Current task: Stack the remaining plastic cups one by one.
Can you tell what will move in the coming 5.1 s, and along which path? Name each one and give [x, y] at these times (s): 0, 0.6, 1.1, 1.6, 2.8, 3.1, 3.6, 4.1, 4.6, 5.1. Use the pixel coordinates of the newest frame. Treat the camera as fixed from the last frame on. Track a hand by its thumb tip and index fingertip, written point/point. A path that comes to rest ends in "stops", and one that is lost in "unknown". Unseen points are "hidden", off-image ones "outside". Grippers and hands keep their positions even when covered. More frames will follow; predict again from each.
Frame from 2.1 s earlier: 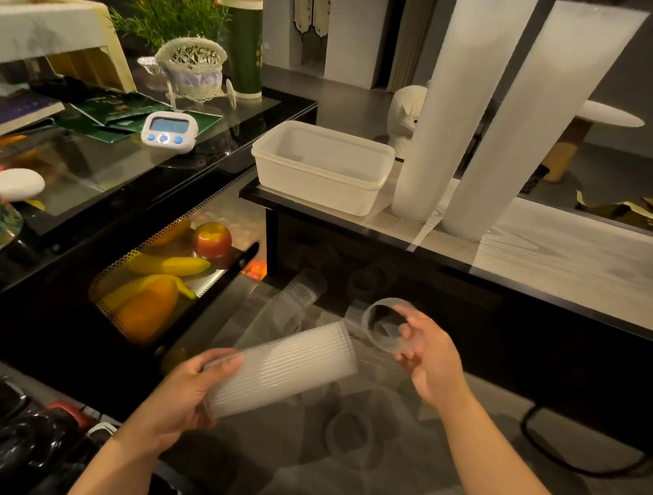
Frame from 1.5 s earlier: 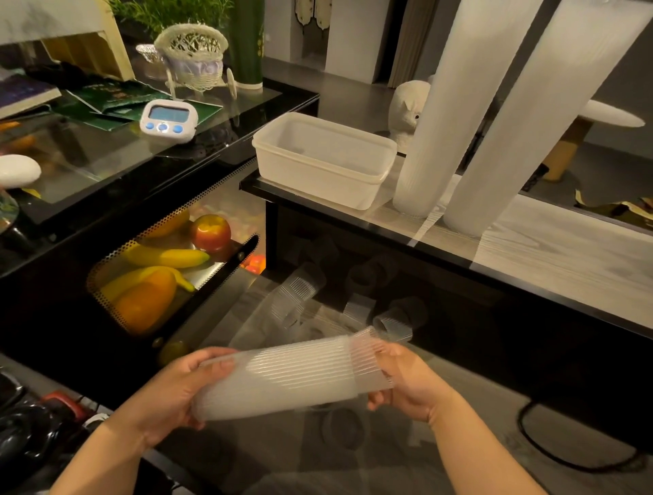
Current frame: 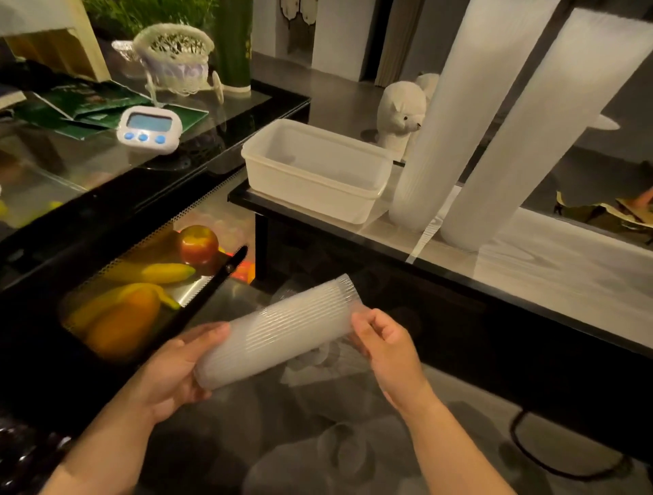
stack of ribbed plastic cups: [278, 333] [255, 312] [262, 344] [247, 365] [193, 396] [206, 400] [209, 389] [201, 365] [209, 358] [211, 357]
clear plastic cup: hidden [319, 341] [365, 366] [318, 340] hidden hidden hidden hidden hidden hidden
clear plastic cup: hidden hidden hidden hidden hidden hidden hidden [149, 444] [149, 444] [280, 346]
left hand: [236, 337]/[233, 332] [210, 310]/[212, 312] [217, 337]/[226, 327] [198, 366]/[209, 352] [126, 403]/[140, 399] [134, 412]/[150, 404] [144, 400]/[157, 397] [147, 384]/[149, 396] [161, 384]/[169, 380] [156, 382]/[171, 378]
right hand: [358, 317]/[343, 322] [312, 366]/[319, 345] [355, 378]/[364, 325] [311, 325]/[303, 311] [319, 308]/[324, 291] [322, 319]/[325, 285] [319, 314]/[315, 300] [271, 375]/[275, 366] [173, 492]/[213, 412] [322, 328]/[308, 329]

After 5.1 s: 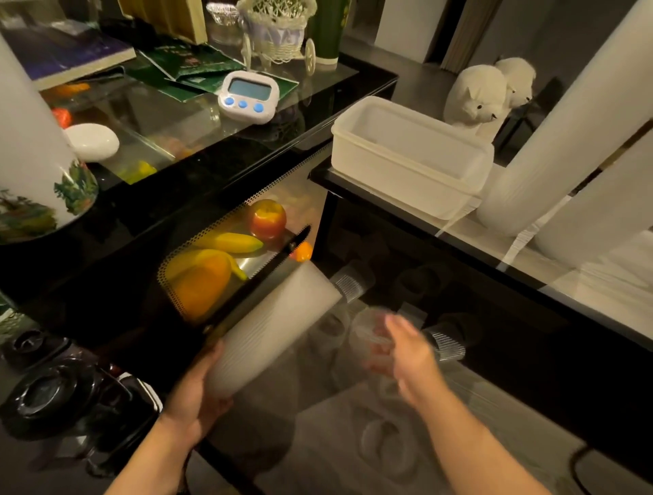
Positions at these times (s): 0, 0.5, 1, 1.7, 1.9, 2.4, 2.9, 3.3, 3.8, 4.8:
stack of ribbed plastic cups: [273, 330] [312, 337] [263, 301] [304, 348] [328, 357] [353, 361] [326, 343] [313, 338] [353, 361] [352, 336]
clear plastic cup: [371, 340] [402, 321] hidden hidden hidden hidden hidden hidden hidden hidden
clear plastic cup: [329, 330] [331, 327] [332, 326] [429, 353] [438, 373] hidden hidden hidden hidden hidden
clear plastic cup: [411, 316] [411, 316] [411, 316] [411, 316] [411, 316] [411, 316] [410, 320] [429, 314] [446, 365] hidden
left hand: [224, 344]/[235, 343] [250, 338]/[265, 333] [204, 320]/[234, 320] [252, 330]/[260, 334] [281, 329]/[284, 333] [307, 327]/[307, 331] [287, 318]/[285, 323] [270, 317]/[269, 325] [301, 334]/[303, 340] [333, 384]/[320, 336]
right hand: [386, 321]/[370, 320] [375, 304]/[363, 304] [326, 355]/[329, 327] [428, 357]/[422, 324] [423, 327]/[402, 318] [423, 306]/[392, 315] [398, 331]/[411, 323] [427, 310]/[441, 308] [446, 330]/[428, 317] [466, 321]/[479, 339]

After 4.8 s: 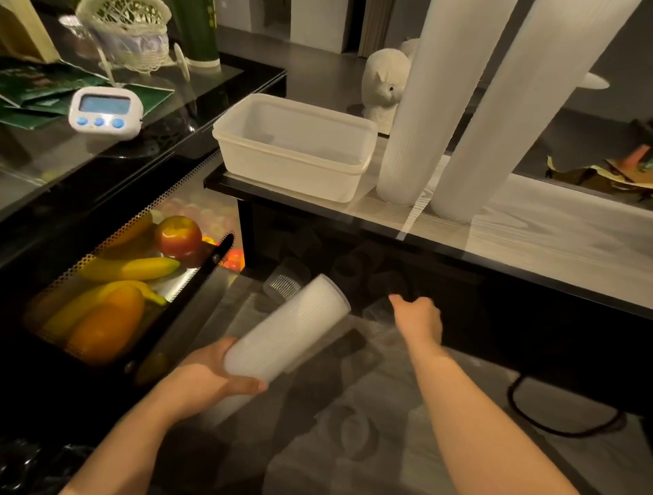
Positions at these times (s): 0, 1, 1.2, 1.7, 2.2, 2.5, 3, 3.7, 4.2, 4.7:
stack of ribbed plastic cups: [281, 335] [291, 351] [295, 346] [292, 349] [304, 326] [280, 343] [278, 359] [263, 350] [246, 355] [245, 361]
clear plastic cup: [381, 315] [367, 308] [370, 307] [372, 319] hidden hidden hidden hidden hidden hidden
clear plastic cup: [389, 286] [389, 286] [389, 286] [389, 286] [389, 286] [379, 279] [361, 308] hidden hidden hidden
clear plastic cup: [348, 268] [348, 268] [348, 268] [348, 268] [348, 268] [348, 268] [348, 268] [348, 268] [343, 270] [337, 306]
left hand: [266, 388]/[249, 343] [268, 405]/[260, 344] [270, 401]/[263, 342] [267, 406]/[261, 344] [284, 377]/[273, 324] [259, 391]/[244, 338] [250, 427]/[250, 361] [243, 417]/[227, 349] [213, 417]/[205, 344] [211, 426]/[208, 353]
right hand: [392, 293]/[409, 306] [375, 303]/[368, 320] [376, 303]/[370, 303] [375, 301]/[363, 288] [375, 280]/[377, 290] [367, 282]/[380, 275] [368, 305]/[353, 308] [354, 281]/[357, 286] [346, 260]/[360, 249] [346, 296]/[355, 284]

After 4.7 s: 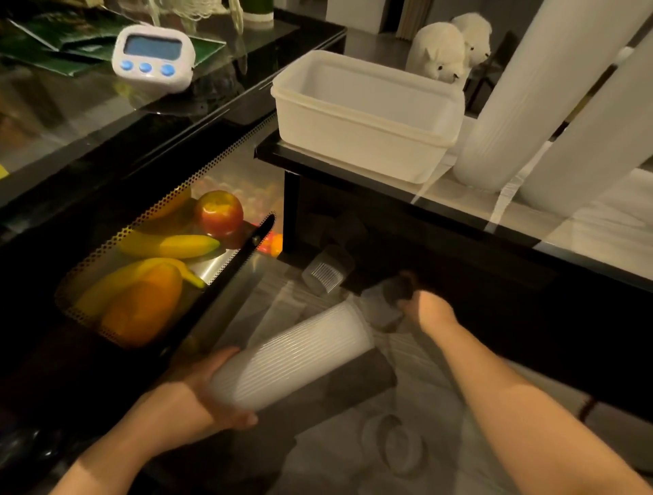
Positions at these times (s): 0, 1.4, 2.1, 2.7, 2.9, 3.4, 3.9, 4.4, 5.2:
stack of ribbed plastic cups: [290, 357] [335, 346] [337, 351] [324, 334] [314, 339] [329, 363] [321, 348] [305, 332] [305, 350]
clear plastic cup: [385, 302] [446, 298] [451, 309] hidden hidden hidden hidden hidden hidden
clear plastic cup: [394, 445] [394, 445] [394, 445] [394, 445] [400, 445] [460, 333] [426, 296] hidden hidden
clear plastic cup: hidden [381, 399] [381, 399] [381, 399] [381, 399] [381, 399] [381, 399] [381, 399] [424, 290]
left hand: [255, 431]/[248, 344] [302, 427]/[292, 334] [292, 426]/[292, 332] [284, 422]/[274, 326] [280, 431]/[265, 327] [287, 440]/[283, 348] [280, 440]/[271, 343] [271, 416]/[252, 327] [271, 434]/[251, 336]
right hand: [397, 291]/[406, 279] [435, 317]/[463, 259] [460, 303]/[436, 304] [422, 318]/[409, 331] [399, 446]/[399, 426] [486, 333]/[479, 301] [456, 307]/[457, 268] [419, 312]/[405, 272] [419, 288]/[424, 254]

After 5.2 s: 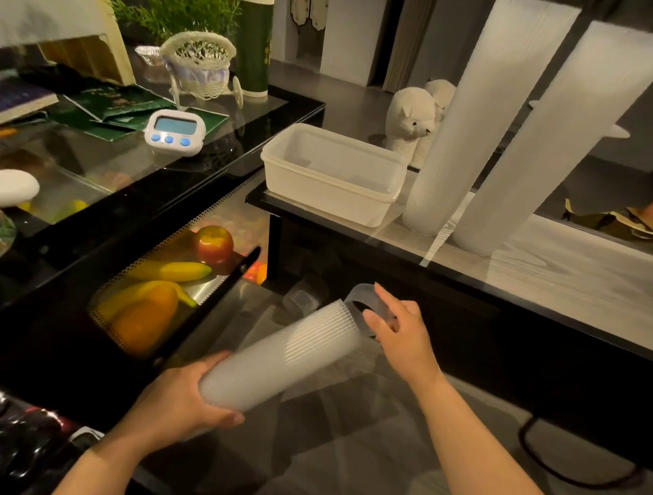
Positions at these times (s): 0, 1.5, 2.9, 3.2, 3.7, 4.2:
stack of ribbed plastic cups: [278, 359] [262, 350] [245, 320] [259, 337] [291, 338] [274, 308]
clear plastic cup: [304, 296] [323, 282] hidden hidden hidden hidden
clear plastic cup: hidden hidden [311, 269] [345, 277] [356, 303] hidden
left hand: [244, 425]/[233, 348] [242, 419]/[216, 357] [234, 396]/[215, 351] [235, 399]/[222, 349] [259, 399]/[252, 341] [252, 366]/[231, 323]
right hand: [370, 309]/[375, 282] [342, 279]/[338, 266] [299, 269]/[305, 265] [338, 279]/[355, 261] [350, 287]/[341, 287] [327, 308]/[350, 288]

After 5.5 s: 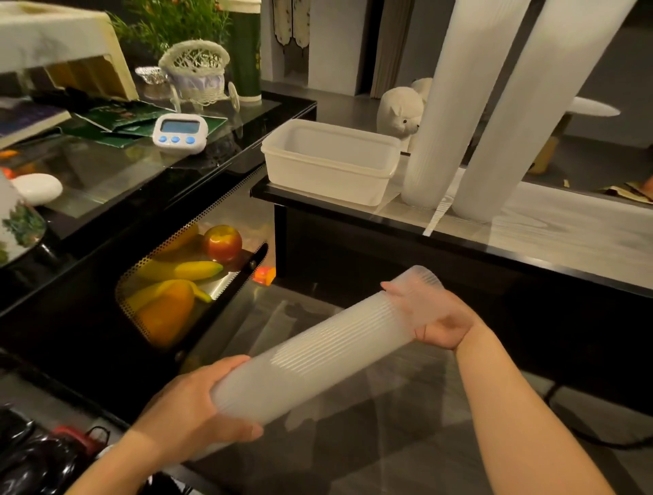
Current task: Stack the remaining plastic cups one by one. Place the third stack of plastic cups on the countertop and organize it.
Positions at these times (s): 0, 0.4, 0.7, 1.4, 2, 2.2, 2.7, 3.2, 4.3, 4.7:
stack of ribbed plastic cups: [306, 359] [324, 364] [357, 339] outside [595, 130] stops
stack of ribbed plastic cups: [459, 100] [459, 100] [459, 100] [459, 100] [459, 100] [459, 100] [455, 105] outside [311, 36] [311, 36]
stack of ribbed plastic cups: [536, 107] [536, 107] [536, 107] [536, 107] [536, 107] [536, 107] [536, 107] [536, 107] [532, 114] outside
clear plastic cup: [418, 296] [424, 311] hidden hidden hidden hidden hidden hidden hidden hidden
left hand: [264, 439]/[257, 362] [272, 449]/[270, 366] [321, 436]/[304, 337] [595, 226]/[527, 133] [468, 122]/[423, 82] [479, 120]/[419, 74] [494, 90]/[448, 40] outside [567, 128]/[520, 73] outside
right hand: [397, 293]/[380, 292] [412, 275]/[388, 292] [429, 259]/[406, 257] [574, 167]/outside [548, 163]/[615, 125] [559, 155]/[650, 132] [599, 208]/outside [586, 174]/outside [554, 162]/[616, 148] [547, 167]/[598, 149]

